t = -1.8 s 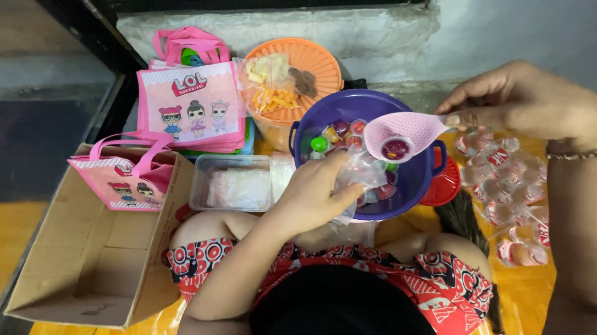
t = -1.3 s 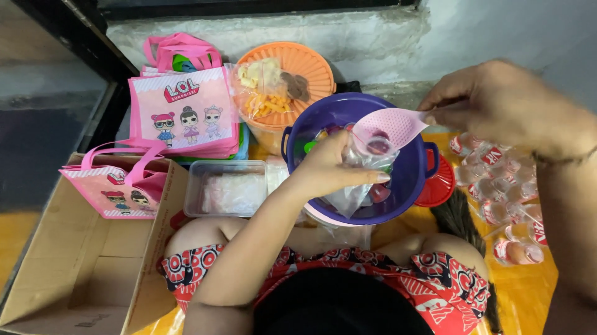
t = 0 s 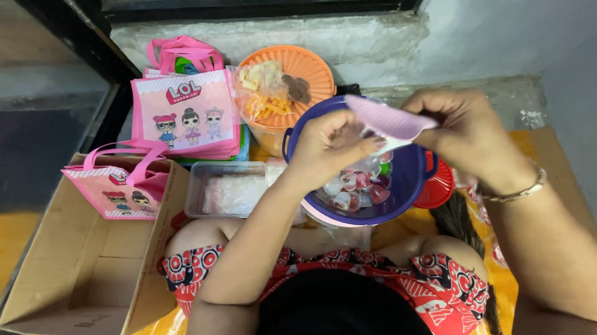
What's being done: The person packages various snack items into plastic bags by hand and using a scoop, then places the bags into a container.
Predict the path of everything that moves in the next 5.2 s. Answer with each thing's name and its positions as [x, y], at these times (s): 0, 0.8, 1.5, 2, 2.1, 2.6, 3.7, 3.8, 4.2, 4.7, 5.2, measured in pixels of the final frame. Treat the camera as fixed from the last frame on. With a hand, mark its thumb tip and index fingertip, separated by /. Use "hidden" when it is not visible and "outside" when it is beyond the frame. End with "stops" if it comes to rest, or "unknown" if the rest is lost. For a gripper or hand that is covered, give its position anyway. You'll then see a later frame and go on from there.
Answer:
pink perforated scoop: [387, 119] [386, 110] [349, 129] [340, 133] [352, 136] [316, 157] [330, 147] [346, 127] [367, 139] [364, 155] [368, 182]
small clear zip bag: [371, 144] [367, 149] [343, 165] [339, 170] [339, 172] [347, 133] [328, 143] [315, 158] [295, 174] [295, 184] [295, 179]
red jelly cup: hidden hidden hidden hidden hidden hidden hidden hidden [362, 178] [351, 179] [353, 192]
left hand: [375, 146]/[373, 131] [358, 175]/[365, 147] [340, 175]/[318, 114] [360, 175]/[328, 138] [358, 175]/[322, 132] [364, 171]/[343, 132] [332, 184]/[319, 161] [321, 185]/[308, 156] [301, 212]/[286, 177] [303, 222]/[291, 180] [302, 213]/[290, 183]
right hand: [408, 141]/[398, 129] [418, 133]/[403, 122] [383, 154]/[372, 140] [355, 164]/[365, 139] [359, 165]/[371, 140] [367, 168]/[362, 159] [356, 177]/[354, 144] [399, 159]/[387, 117] [406, 138]/[394, 131] [392, 141]/[386, 142] [397, 164]/[387, 163]

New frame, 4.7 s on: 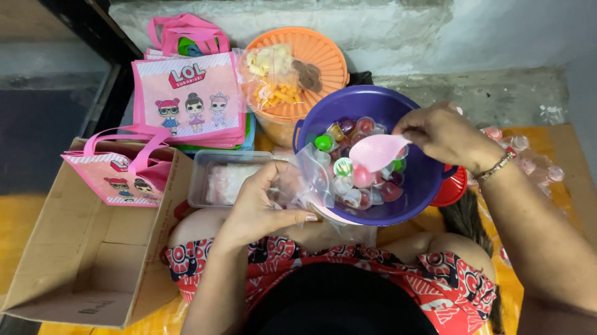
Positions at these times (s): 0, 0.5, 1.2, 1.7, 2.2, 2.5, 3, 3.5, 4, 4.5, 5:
pink perforated scoop: [377, 152] [380, 180] [376, 194] [398, 172] [409, 153] [406, 157] [398, 146] [399, 140] [402, 137] [425, 102] [370, 99]
small clear zip bag: [306, 181] [306, 176] [311, 180] [324, 179] [355, 175] [362, 184] [382, 176] [375, 174] [376, 169] [370, 165] [375, 157]
red jelly cup: [363, 177] [364, 190] [365, 208] [399, 182] [407, 166] [395, 170] [382, 140] [378, 134] [370, 159] [338, 198] [338, 198]
left hand: [314, 220]/[302, 177] [313, 212]/[301, 180] [313, 216]/[299, 187] [327, 212]/[306, 184] [355, 209]/[334, 174] [370, 211]/[363, 162] [381, 169]/[384, 152] [387, 148]/[374, 150] [372, 129]/[361, 146] [360, 140]/[361, 142] [371, 126]/[360, 126]
right hand: [407, 138]/[400, 139] [411, 163]/[401, 161] [413, 171]/[396, 175] [446, 146]/[421, 151] [467, 125]/[441, 131] [463, 129]/[438, 135] [445, 128]/[426, 131] [443, 127]/[429, 124] [447, 132]/[434, 124] [434, 149]/[443, 125] [384, 144]/[381, 142]

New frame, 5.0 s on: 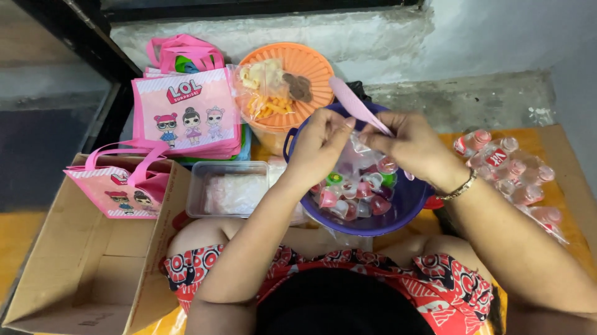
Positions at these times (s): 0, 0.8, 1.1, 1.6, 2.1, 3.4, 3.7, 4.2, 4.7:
pink perforated scoop: [351, 100] [339, 100] [332, 137] [347, 150] [367, 160] [350, 170] [409, 145] [413, 146] [394, 144]
small clear zip bag: [358, 156] [346, 149] [338, 162] [334, 157] [276, 155] [290, 172] [342, 154] [368, 164] [367, 162]
red jelly cup: [328, 197] [328, 197] [328, 197] [328, 197] [328, 197] [335, 178] [394, 154] [391, 152] [376, 148]
left hand: [352, 126]/[343, 127] [327, 139]/[326, 124] [327, 127]/[323, 123] [352, 194]/[340, 129] [296, 173]/[282, 153] [309, 195]/[292, 163] [346, 172]/[330, 134] [370, 178]/[355, 143] [374, 185]/[349, 149]
right hand: [367, 143]/[363, 141] [364, 131]/[359, 124] [354, 165]/[351, 151] [338, 170]/[355, 169] [407, 161]/[398, 153] [384, 165]/[373, 155] [464, 140]/[446, 128] [460, 139]/[447, 133] [430, 139]/[435, 135]

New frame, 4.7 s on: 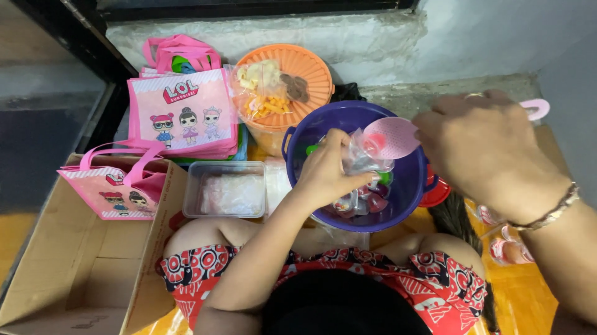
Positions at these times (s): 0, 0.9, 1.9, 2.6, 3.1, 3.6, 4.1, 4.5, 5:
pink perforated scoop: [392, 139] [381, 125] [426, 122] [466, 126] [441, 147] [453, 151] [389, 132] [441, 87] [413, 114]
small clear zip bag: [364, 158] [356, 157] [368, 126] [397, 129] [397, 134] [392, 158] [382, 139] [372, 144] [376, 156]
purple jelly cup: hidden [366, 187] [398, 159] [428, 165] [410, 179] [393, 193] [370, 179] [352, 169] [350, 179]
red jelly cup: [374, 142] [363, 166] [372, 147] [407, 155] [401, 158] [393, 162] [380, 152] [371, 145] [368, 153]
left hand: [371, 180]/[346, 145] [339, 138]/[334, 125] [383, 160]/[372, 128] [396, 181]/[395, 117] [391, 182]/[389, 118] [388, 177]/[387, 132] [376, 171]/[377, 122] [357, 152]/[365, 120] [360, 170]/[370, 144]
right hand: [426, 133]/[431, 129] [387, 177]/[388, 144] [389, 162]/[400, 156] [427, 169]/[426, 160] [412, 180]/[416, 167] [414, 183]/[455, 142] [386, 160]/[398, 144] [420, 133]/[420, 112] [407, 153]/[406, 151]

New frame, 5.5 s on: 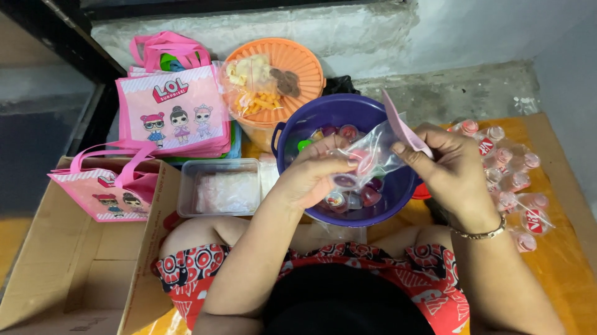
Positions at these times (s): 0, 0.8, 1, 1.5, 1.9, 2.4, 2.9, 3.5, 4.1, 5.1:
pink perforated scoop: [403, 125] [402, 130] [398, 135] [382, 142] [390, 140] [394, 136] [389, 146] [388, 130] [406, 136] [371, 184]
small clear zip bag: [368, 156] [368, 160] [366, 161] [366, 162] [363, 160] [366, 159] [361, 165] [371, 172] [366, 164] [354, 161]
purple jelly cup: [345, 180] hidden hidden hidden hidden [380, 164] [381, 169] [382, 175] [390, 157] hidden
red jelly cup: [360, 160] [355, 162] [352, 161] [355, 164] [356, 163] [358, 161] [354, 167] [361, 175] [367, 162] [349, 164]
left hand: [347, 166]/[352, 147] [349, 178]/[365, 146] [351, 180]/[358, 152] [362, 175]/[354, 144] [362, 166]/[357, 150] [353, 154]/[359, 147] [345, 148]/[357, 143] [356, 157]/[366, 142] [366, 184]/[367, 159] [350, 181]/[357, 139]
right hand: [399, 151]/[405, 159] [402, 164]/[391, 157] [391, 166]/[388, 157] [381, 168]/[381, 163] [379, 164]/[381, 160] [382, 157]/[395, 176] [380, 163]/[388, 179] [377, 170]/[379, 171] [381, 153]/[384, 158] [363, 189]/[357, 162]

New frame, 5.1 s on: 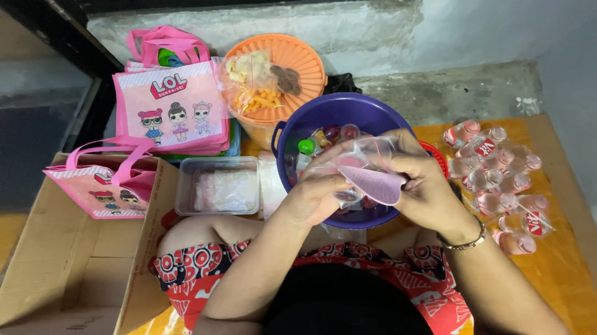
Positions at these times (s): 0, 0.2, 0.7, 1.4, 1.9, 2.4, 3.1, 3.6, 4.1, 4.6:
pink perforated scoop: [373, 184] [383, 189] [376, 195] [377, 185] [368, 200] [406, 190] [395, 195] [373, 199] [369, 195] [370, 196]
small clear zip bag: [356, 160] [364, 158] [365, 162] [378, 152] [364, 163] [378, 163] [369, 161] [368, 163] [370, 164] [371, 168]
red jelly cup: [351, 163] [351, 164] [354, 168] [348, 168] [344, 168] [366, 171] [354, 167] [355, 167] hidden hidden
left hand: [352, 180]/[360, 138] [351, 179]/[363, 132] [352, 179]/[368, 136] [358, 182]/[368, 143] [358, 183]/[368, 141] [360, 190]/[372, 166] [359, 189]/[366, 162] [365, 185]/[365, 164] [371, 185]/[368, 160] [372, 194]/[373, 159]
right hand: [365, 189]/[360, 161] [378, 189]/[377, 162] [371, 188]/[367, 165] [377, 180]/[387, 166] [364, 186]/[362, 170] [393, 190]/[382, 166] [389, 193]/[378, 168] [379, 184]/[376, 164] [364, 187]/[369, 163] [362, 194]/[366, 170]

